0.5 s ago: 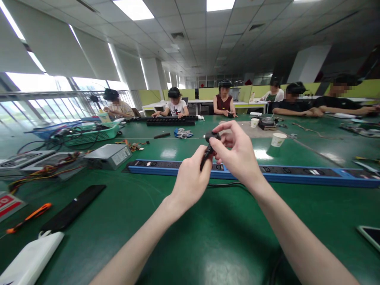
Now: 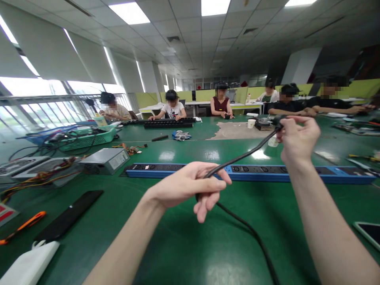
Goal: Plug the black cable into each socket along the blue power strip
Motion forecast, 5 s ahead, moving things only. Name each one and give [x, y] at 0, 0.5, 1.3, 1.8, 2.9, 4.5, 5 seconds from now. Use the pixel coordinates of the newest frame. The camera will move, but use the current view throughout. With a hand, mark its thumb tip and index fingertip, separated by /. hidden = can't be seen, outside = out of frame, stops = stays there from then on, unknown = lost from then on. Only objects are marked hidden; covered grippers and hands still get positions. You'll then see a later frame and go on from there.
black power cable with plug: [218, 205] [145, 211] [95, 193] [89, 195] [114, 200] [121, 193] [125, 189]
left hand: [231, 191]/[232, 189] [145, 170]/[145, 169] [147, 168]/[147, 163] [148, 168]/[148, 163] [156, 168]/[153, 162] [141, 156]/[143, 155] [146, 155]/[147, 152]
right hand: [282, 119]/[290, 118] [200, 155]/[201, 154] [156, 159]/[161, 160] [153, 162]/[158, 160] [166, 149]/[168, 149] [165, 158]/[165, 159] [167, 157]/[167, 160]

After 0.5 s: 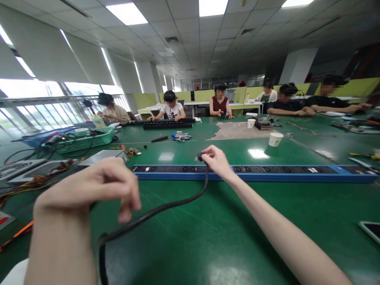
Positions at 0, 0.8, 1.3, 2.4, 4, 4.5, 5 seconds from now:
black power cable with plug: [148, 214] [96, 196] [90, 198] [115, 203] [123, 195] [126, 191] [130, 194]
left hand: [148, 172]/[147, 170] [149, 169]/[149, 164] [149, 169]/[150, 164] [157, 170]/[154, 163] [142, 158]/[145, 156] [148, 156]/[148, 153] unknown
right hand: [202, 155]/[204, 154] [158, 160]/[162, 160] [155, 163]/[159, 161] [167, 149]/[169, 149] [167, 159]/[167, 160] [169, 158]/[168, 161] [167, 158]/[169, 158]

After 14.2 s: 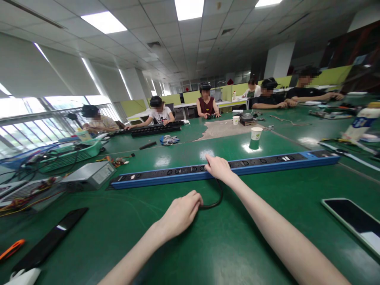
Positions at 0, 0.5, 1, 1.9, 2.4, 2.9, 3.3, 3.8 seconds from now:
black power cable with plug: [205, 207] [207, 235] [201, 207] [224, 227] [224, 226] [234, 199] [217, 176] [206, 173]
left hand: [202, 205]/[205, 207] [203, 176]/[205, 172] [203, 176]/[203, 164] [203, 178]/[206, 166] [202, 180]/[206, 166] [219, 182]/[226, 185] [224, 177]/[230, 184] [214, 172]/[217, 173]
right hand: [209, 165]/[208, 161] [209, 164]/[209, 160] [234, 145]/[235, 144] [237, 159]/[235, 158] [238, 155]/[239, 154] [266, 139]/[267, 140] [266, 156]/[260, 150] [258, 151]/[259, 150]

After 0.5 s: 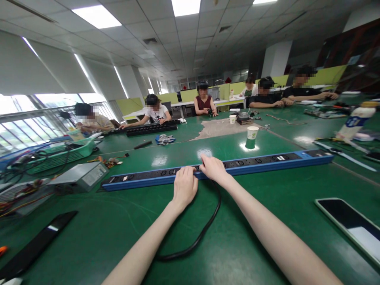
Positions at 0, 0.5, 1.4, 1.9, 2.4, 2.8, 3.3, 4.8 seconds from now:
black power cable with plug: [199, 239] [194, 209] [217, 230] [217, 229] [228, 201] [210, 177] [200, 174] [203, 182]
left hand: [196, 178]/[198, 173] [197, 177]/[196, 165] [197, 180]/[200, 167] [196, 181]/[200, 167] [212, 184]/[219, 187] [216, 179]/[223, 186] [207, 174]/[210, 174] [201, 178]/[209, 184]
right hand: [203, 165]/[203, 161] [228, 145]/[229, 144] [231, 160]/[230, 158] [232, 155]/[234, 154] [260, 139]/[261, 140] [261, 157]/[255, 151] [253, 152]/[254, 151] [246, 153]/[252, 152]

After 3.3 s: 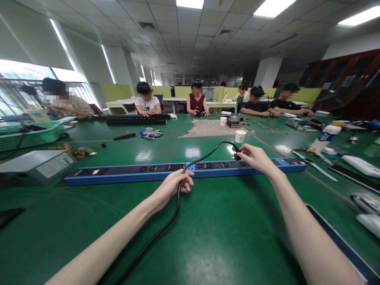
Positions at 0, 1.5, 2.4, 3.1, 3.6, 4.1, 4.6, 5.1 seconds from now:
black power cable with plug: [183, 173] [186, 181] [187, 185] [187, 185] [192, 184] [207, 213] stops
left hand: [190, 173]/[194, 174] [183, 177]/[191, 184] [177, 176]/[180, 166] [180, 180]/[184, 167] stops
right hand: [239, 154]/[240, 153] [232, 155]/[238, 154] [230, 157]/[236, 158] [232, 157]/[237, 160] [251, 141]/[251, 137] [262, 156]/[264, 151] [253, 163]/[253, 159] [252, 162]/[252, 159]

